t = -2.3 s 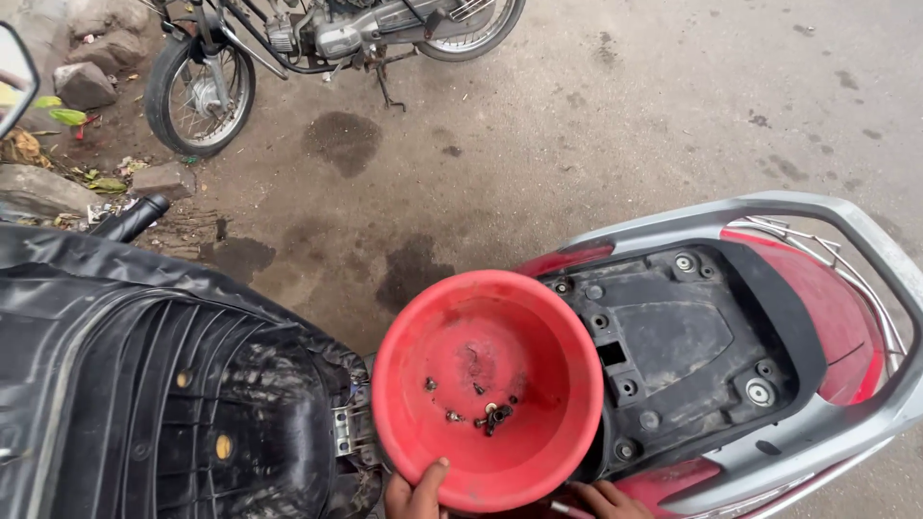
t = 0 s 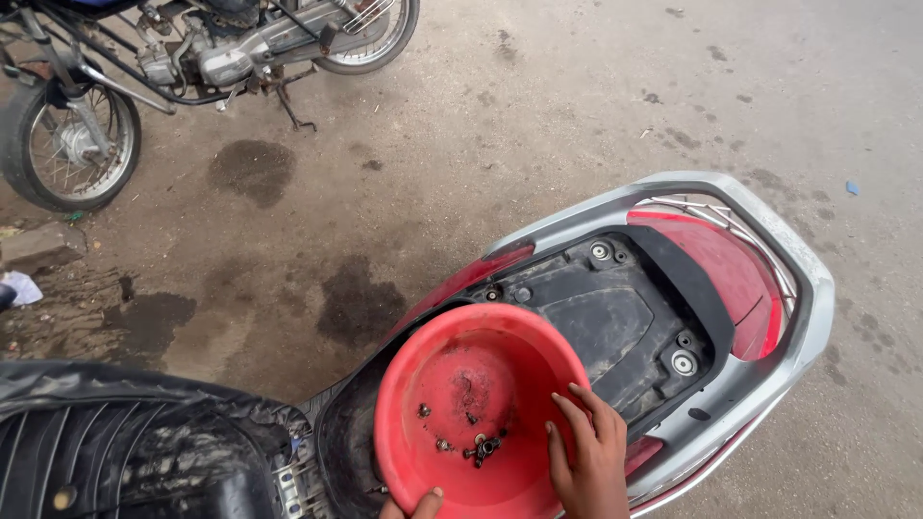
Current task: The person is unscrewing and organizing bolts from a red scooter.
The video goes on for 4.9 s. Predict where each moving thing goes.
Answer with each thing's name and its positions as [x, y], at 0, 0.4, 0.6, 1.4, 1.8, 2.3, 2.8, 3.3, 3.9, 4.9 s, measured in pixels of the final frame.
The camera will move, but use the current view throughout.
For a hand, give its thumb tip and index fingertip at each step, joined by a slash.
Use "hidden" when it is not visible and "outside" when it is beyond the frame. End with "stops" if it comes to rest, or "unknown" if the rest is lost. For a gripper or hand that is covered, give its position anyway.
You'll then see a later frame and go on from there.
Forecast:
red plastic basin: [483, 412] [499, 409] [509, 412] [511, 413] [508, 409] [508, 406] [548, 355] [504, 353] [504, 366] [513, 366]
small metal bolt: hidden hidden hidden hidden hidden [545, 423] [691, 354] [712, 338] [699, 342] hidden
right hand: [551, 428]/[557, 396] [518, 442]/[506, 427] [495, 457]/[491, 431] [500, 450]/[490, 441] [494, 452]/[495, 444] [551, 435]/[547, 423] [701, 357]/[693, 341] [716, 337]/[710, 323] [715, 347]/[707, 333] [680, 344]/[704, 359]

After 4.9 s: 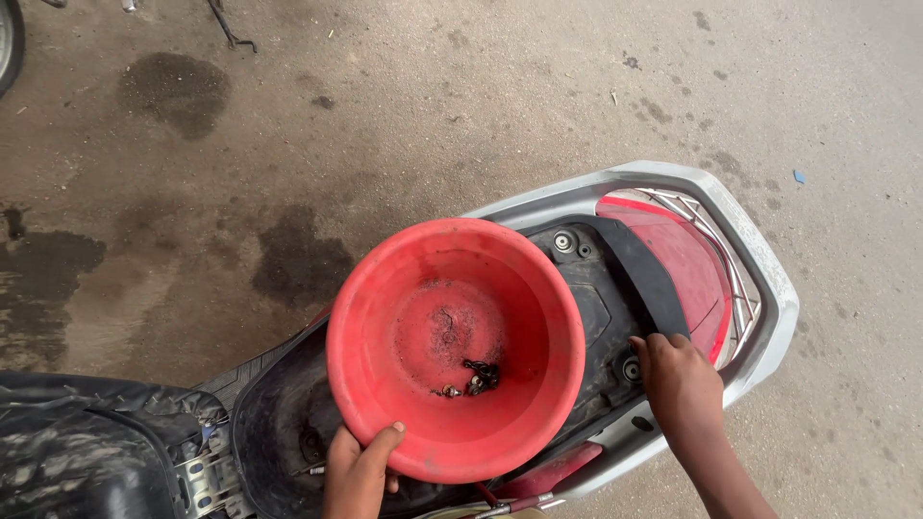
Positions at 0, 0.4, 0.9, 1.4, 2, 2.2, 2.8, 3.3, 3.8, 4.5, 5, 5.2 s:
red plastic basin: [456, 350] [453, 355] [442, 365] [444, 369] [464, 364] [467, 361] [471, 361] [472, 362] [460, 367] [478, 372] [489, 375] [494, 373]
left hand: [397, 424]/[396, 417] [392, 430]/[390, 419] [384, 442]/[381, 430] [385, 444]/[383, 432] [401, 438]/[399, 429] [403, 436]/[401, 424] [406, 436]/[403, 423] [408, 436]/[404, 421] [396, 455]/[397, 444] [399, 473]/[401, 451] [403, 477]/[404, 457] [406, 474]/[404, 449]
right hand: [635, 342]/[657, 359] [638, 349]/[643, 348] [631, 340]/[658, 364] [644, 353]/[646, 344] [631, 351]/[647, 343] [626, 350]/[643, 339] [643, 357]/[641, 342] [642, 352]/[642, 345] [626, 351]/[649, 350] [627, 368]/[635, 354] [635, 360]/[638, 354] [636, 368]/[643, 347]

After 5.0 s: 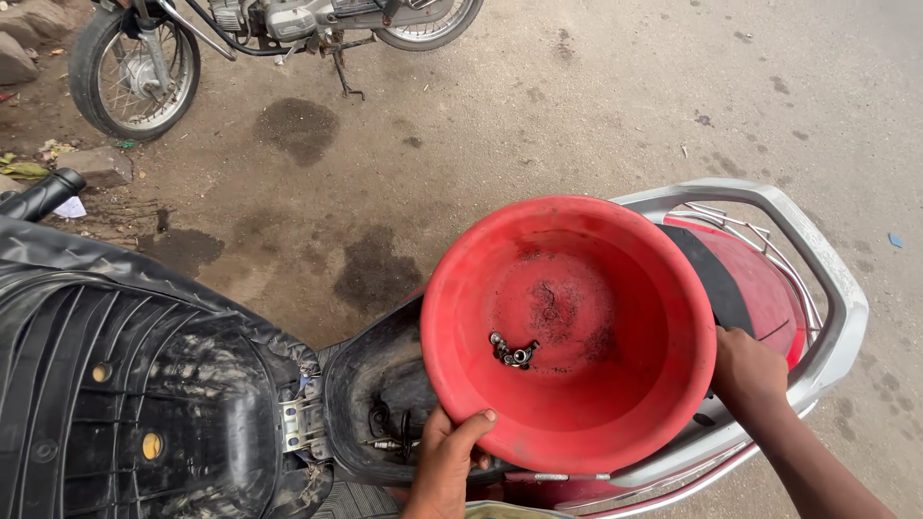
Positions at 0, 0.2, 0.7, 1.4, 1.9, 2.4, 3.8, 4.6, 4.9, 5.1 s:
red plastic basin: [568, 334] [572, 334] [591, 336] [604, 351] [601, 353] [568, 341] [549, 340] [550, 343] [543, 339] [550, 327]
right hand: [709, 355]/[712, 349] [711, 361]/[718, 342] [713, 367]/[720, 357] [720, 367]/[726, 359] [712, 361]/[718, 345] [710, 350]/[713, 327] [697, 338]/[704, 323] [700, 339]/[702, 339] [710, 352]/[699, 339] [698, 334]/[709, 326]

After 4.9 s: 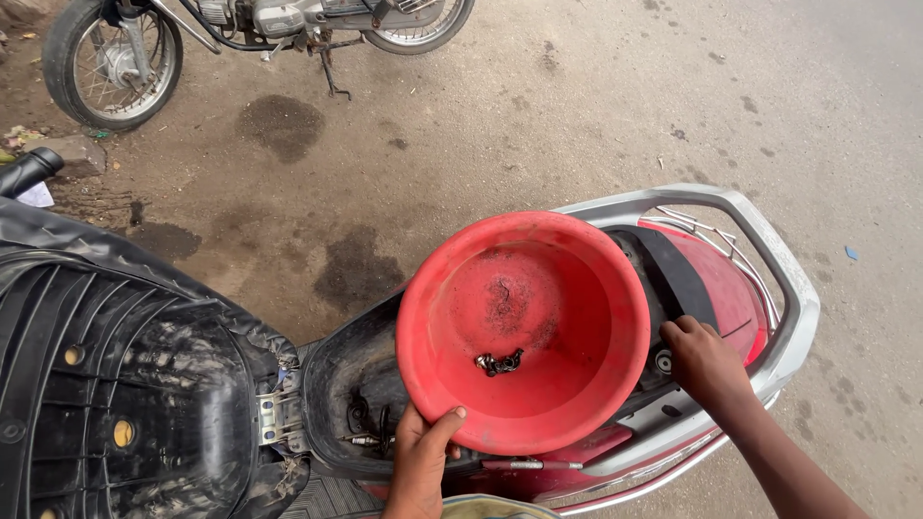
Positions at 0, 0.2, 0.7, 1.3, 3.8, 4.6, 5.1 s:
red plastic basin: [522, 333] [529, 321] [552, 325] [557, 324] hidden [414, 317] [489, 341]
left hand: [460, 407]/[455, 390] [467, 394]/[464, 382] [491, 383]/[488, 375] [499, 376]/[494, 371] unknown
right hand: [680, 349]/[669, 337] [668, 332]/[678, 324] [667, 332]/[675, 325] [668, 328]/[668, 328] [653, 342]/[656, 327] [642, 340]/[649, 327] [554, 346]/[571, 318]

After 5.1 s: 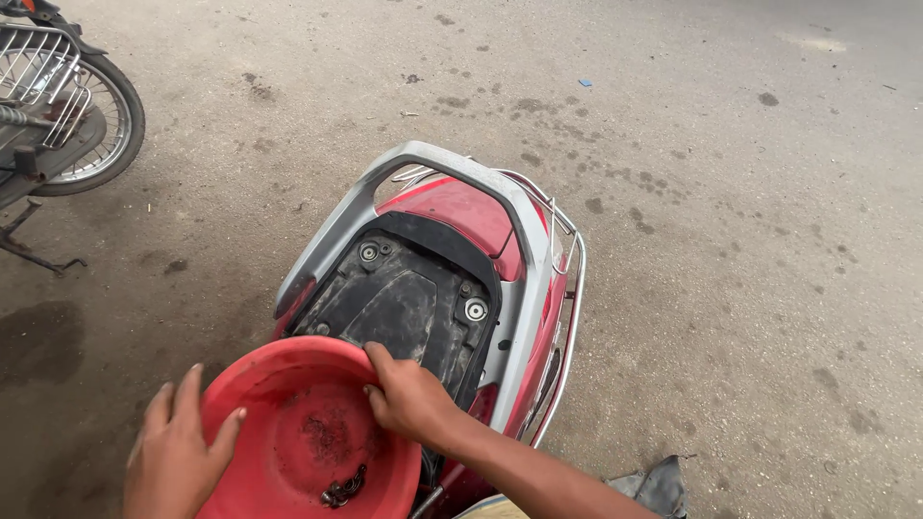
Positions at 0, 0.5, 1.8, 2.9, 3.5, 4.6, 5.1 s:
red plastic basin: [306, 440] [313, 431] [323, 436] [335, 448] [340, 444] [348, 444] [348, 442]
left hand: [239, 413]/[191, 366] [286, 355]/[280, 326] [288, 352]/[279, 326] [283, 362]/[266, 346] [289, 364]/[268, 343] [295, 360]/[279, 340] [295, 360]/[280, 341]
right hand: [369, 388]/[368, 351] [452, 299]/[450, 292] [469, 295]/[465, 288] [384, 465]/[389, 461] [380, 421]/[363, 417] [478, 283]/[472, 280] [482, 283]/[480, 284]

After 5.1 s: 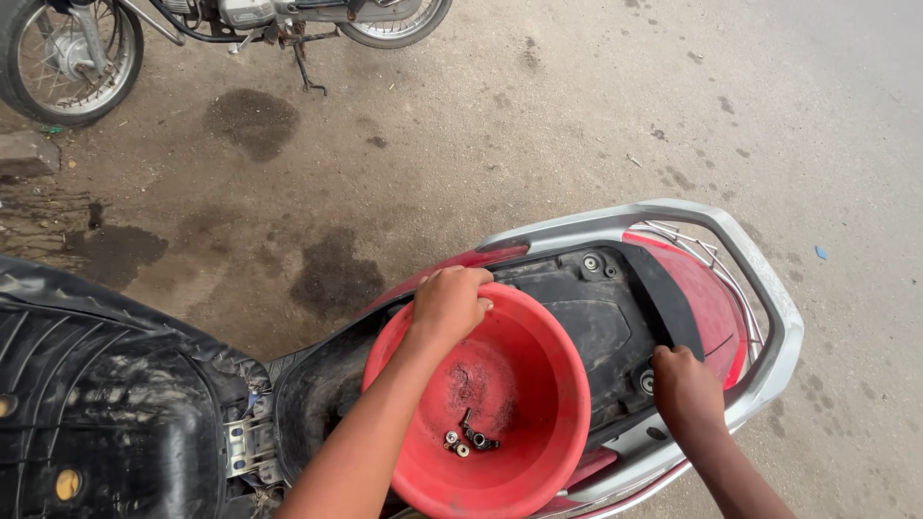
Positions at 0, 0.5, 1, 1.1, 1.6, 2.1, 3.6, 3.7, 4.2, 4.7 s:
red plastic basin: [477, 401] [476, 401] [476, 404] [474, 406] [480, 408] [488, 410] [498, 415] [497, 414] [496, 409] [492, 397]
left hand: [489, 303]/[488, 278] [490, 303]/[491, 278] [492, 305]/[493, 280] [492, 305]/[492, 281] [495, 307]/[494, 281] [493, 307]/[491, 283] [479, 318]/[471, 296] [477, 319]/[469, 298] [473, 318]/[466, 293] [478, 308]/[467, 288]
right hand: [668, 371]/[664, 370] [669, 350]/[682, 367] [669, 376]/[658, 359] [668, 372]/[667, 362] [664, 369]/[651, 357] [663, 370]/[658, 352] [509, 443]/[498, 435] [508, 437]/[497, 422] [483, 450]/[473, 415] [630, 264]/[631, 250]

